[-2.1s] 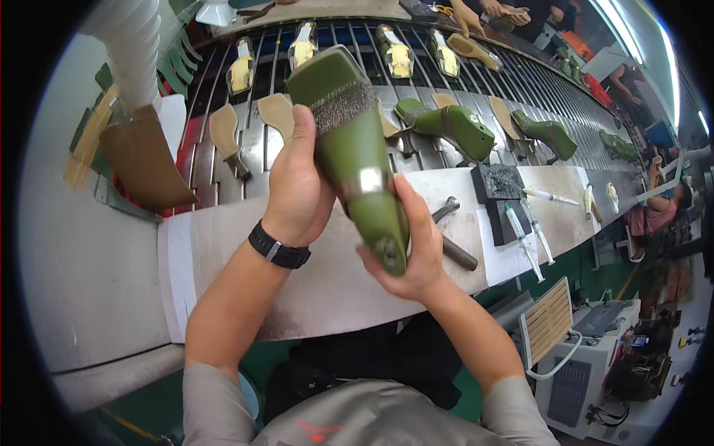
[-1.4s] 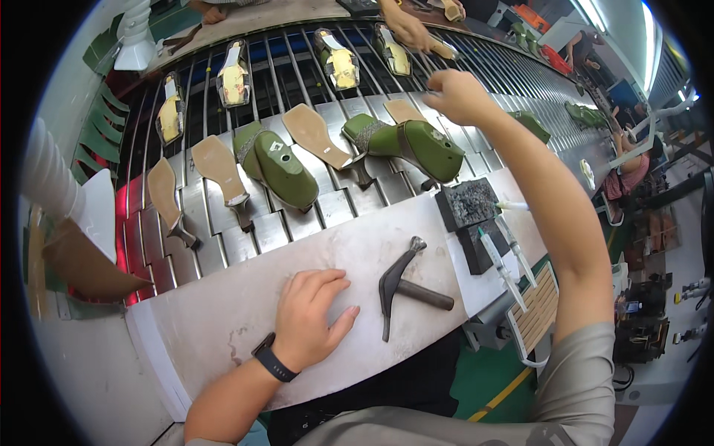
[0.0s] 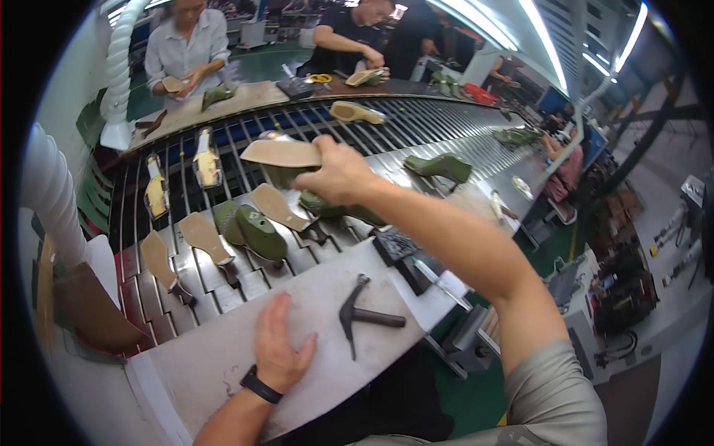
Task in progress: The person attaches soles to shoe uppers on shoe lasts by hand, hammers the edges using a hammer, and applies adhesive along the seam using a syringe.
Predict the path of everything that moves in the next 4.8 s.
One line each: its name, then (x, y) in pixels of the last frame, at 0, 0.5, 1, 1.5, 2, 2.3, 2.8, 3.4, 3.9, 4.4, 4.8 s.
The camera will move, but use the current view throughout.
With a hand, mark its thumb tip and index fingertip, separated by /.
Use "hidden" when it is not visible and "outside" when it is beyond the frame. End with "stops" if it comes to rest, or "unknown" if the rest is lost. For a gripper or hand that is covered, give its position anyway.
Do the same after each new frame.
green last with glued sandal upper: (284, 167) (195, 368) (212, 332) (211, 347) (207, 358) (208, 350) (230, 359) (263, 395) (264, 436) (272, 441) (279, 438)
tan sole with metallic heel: (284, 154) (294, 362) (306, 332) (294, 326) (294, 324) (299, 325) (371, 408) (328, 427) outside outside outside
left hand: (311, 334)/(286, 293) (243, 386)/(206, 355) (154, 334)/(189, 297) (157, 350)/(189, 305) (168, 373)/(191, 309) (159, 358)/(185, 304) (201, 388)/(219, 318) (250, 431)/(207, 362) outside/(256, 397) outside/(274, 415) outside/(276, 401)
right hand: (297, 182)/(322, 149) (273, 346)/(265, 352) (316, 297)/(325, 276) (304, 353)/(318, 364) (301, 354)/(315, 362) (322, 359)/(326, 346) (370, 417)/(358, 416) outside/(302, 438) outside outside outside

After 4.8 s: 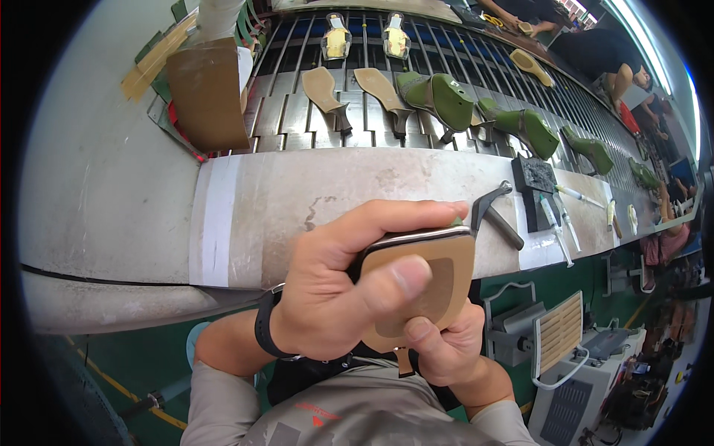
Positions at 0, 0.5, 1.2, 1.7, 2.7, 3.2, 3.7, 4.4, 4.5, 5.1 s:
green last with glued sandal upper: (411, 239) (444, 220) (428, 232) (421, 242) (355, 249) (398, 227) (403, 224) (402, 222) (402, 221) (392, 230)
tan sole with metallic heel: (418, 292) (445, 282) (479, 226) (418, 303) (318, 286) (368, 272) (369, 272) (383, 267) (384, 267) (409, 265)
left hand: (425, 275)/(431, 198) (445, 236)/(466, 188) (465, 170)/(478, 116) (389, 262)/(412, 232) (300, 237)/(291, 215) (356, 271)/(365, 235) (361, 260)/(370, 242) (368, 271)/(376, 247) (371, 271)/(377, 248) (441, 195)/(437, 167)
right hand: (406, 316)/(391, 320) (441, 307)/(418, 293) (493, 215)/(455, 214) (420, 321)/(409, 332) (357, 301)/(380, 302) (389, 278)/(398, 270) (384, 273)/(400, 269) (406, 273)/(418, 264) (407, 273)/(418, 264) (478, 233)/(489, 193)

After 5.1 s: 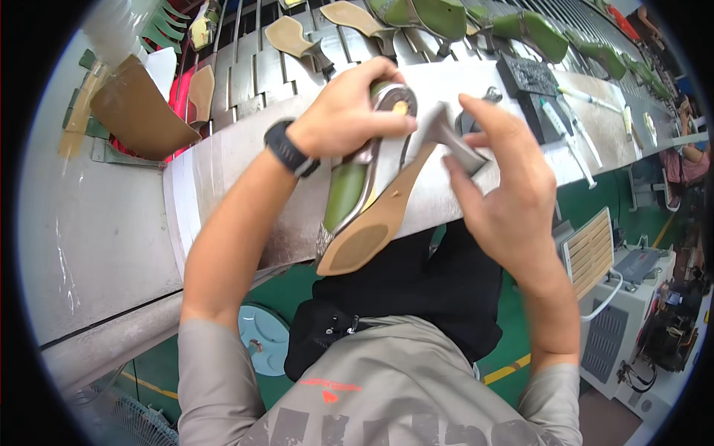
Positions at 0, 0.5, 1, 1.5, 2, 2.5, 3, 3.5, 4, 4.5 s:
green last with glued sandal upper: (363, 173) (315, 185) (308, 182) (307, 190) (349, 190) (346, 192) (350, 195) (346, 199) (351, 186) (324, 202)
tan sole with metallic heel: (388, 210) (339, 218) (331, 216) (322, 211) (384, 199) (386, 195) (389, 194) (384, 197) (389, 187) (338, 229)
left hand: (410, 121)/(402, 89) (279, 102)/(360, 125) (282, 102)/(354, 128) (286, 97)/(325, 109) (332, 67)/(364, 87) (349, 79)/(364, 92) (349, 80)/(363, 92) (346, 79)/(358, 94) (322, 72)/(338, 81) (332, 256)/(298, 185)
right hand: (460, 159)/(459, 106) (364, 201)/(339, 166) (358, 197)/(330, 157) (337, 135)/(330, 116) (356, 120)/(404, 122) (348, 137)/(364, 113) (368, 159)/(396, 161) (366, 167)/(397, 166) (337, 128)/(372, 126) (342, 228)/(334, 175)

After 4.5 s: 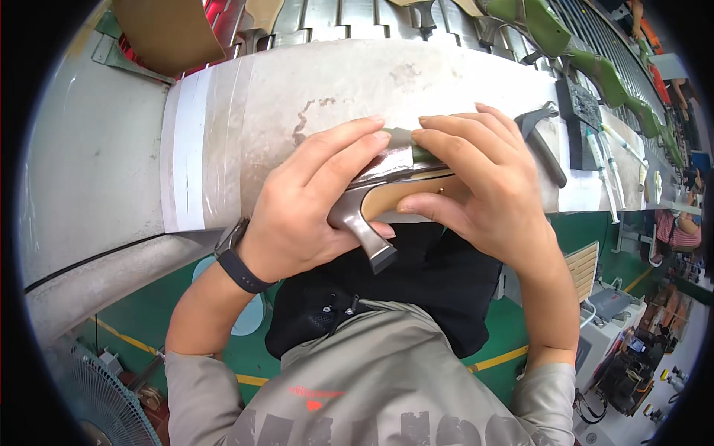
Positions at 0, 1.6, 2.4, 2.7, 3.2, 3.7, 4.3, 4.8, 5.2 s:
green last with glued sandal upper: (404, 158) (417, 122) (437, 120) (453, 118) (456, 114) (456, 113) (455, 122) (451, 119) (422, 127)
tan sole with metallic heel: (413, 193) (442, 149) (462, 134) (472, 122) (468, 111) (469, 104) (469, 109) (467, 113) (442, 144)
dark cobbler's hammer: (535, 134) (535, 134) (525, 186) (546, 154) (555, 115) (552, 87) (548, 119) (543, 155) (519, 200)
left hand: (390, 223)/(385, 130) (415, 232)/(422, 138) (433, 147)/(441, 78) (452, 139)/(473, 53) (438, 155)/(472, 63) (439, 162)/(470, 68) (443, 149)/(465, 55) (443, 149)/(463, 54) (427, 152)/(437, 71)
right hand: (412, 194)/(427, 133) (458, 145)/(484, 85) (514, 164)/(516, 133) (528, 143)/(510, 123) (521, 127)/(507, 106) (525, 102)/(510, 86) (506, 138)/(502, 110) (485, 150)/(492, 126) (461, 186)/(480, 151)

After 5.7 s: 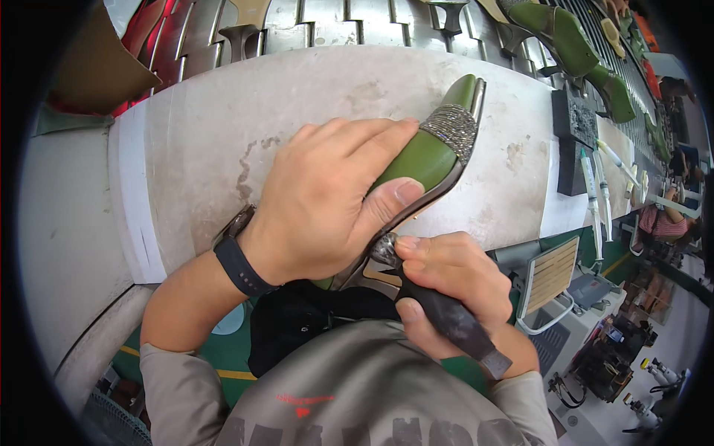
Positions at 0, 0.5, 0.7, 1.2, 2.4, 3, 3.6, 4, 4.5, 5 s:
green last with glued sandal upper: (407, 173) (395, 179) (409, 178) (431, 120) (353, 248) (333, 211) (336, 211) (340, 215) (336, 202) (333, 206)
tan sole with metallic heel: (424, 206) (410, 212) (419, 210) (467, 133) (404, 264) (389, 223) (397, 218) (401, 220) (394, 217) (391, 206)
dark cobbler's hammer: (441, 310) (431, 311) (451, 309) (535, 217) (479, 355) (479, 320) (464, 377) (433, 406) (484, 310) (485, 206)
left hand: (409, 183)/(410, 122) (388, 160)/(395, 118) (396, 164)/(399, 120) (446, 187)/(432, 43) (408, 304)/(373, 308) (389, 286)/(367, 280) (374, 282)/(378, 274) (388, 279)/(376, 269) (384, 283)/(369, 271) (382, 297)/(377, 294)
right hand: (400, 288)/(412, 258) (397, 289)/(409, 264) (405, 281)/(415, 255) (522, 196)/(516, 180) (439, 355)/(445, 332) (457, 327)/(457, 290) (419, 357)/(415, 337) (400, 382)/(398, 368) (451, 308)/(445, 275) (445, 218)/(429, 190)

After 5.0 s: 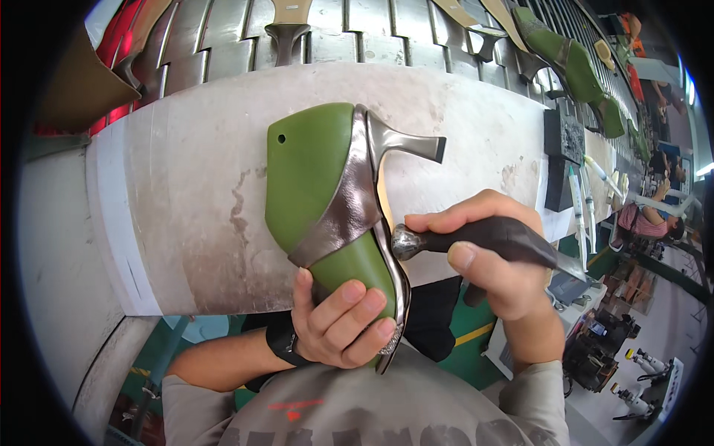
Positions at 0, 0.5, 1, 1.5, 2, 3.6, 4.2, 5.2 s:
green last with glued sandal upper: (335, 229) (335, 231) (347, 233) (349, 239) (348, 232) (335, 227) (296, 73) outside
tan sole with metallic heel: (393, 229) (395, 232) (394, 244) (395, 240) (396, 244) (390, 259) hidden hidden
dark cobbler's hammer: (491, 240) (481, 213) (508, 269) (502, 274) (482, 224) (480, 340) (494, 189) (494, 189)
left hand: (384, 314)/(385, 317) (385, 315)/(388, 313) (334, 292)/(380, 238) (350, 268)/(395, 166) (356, 248)/(389, 155) (360, 253)/(389, 236) unknown
right hand: (454, 251)/(437, 221) (425, 209)/(416, 181) (487, 261)/(486, 228) (464, 288)/(460, 261) (447, 228)/(444, 200) (490, 326)/(472, 316) (335, 255)/(450, 178) (518, 47)/(523, 43)

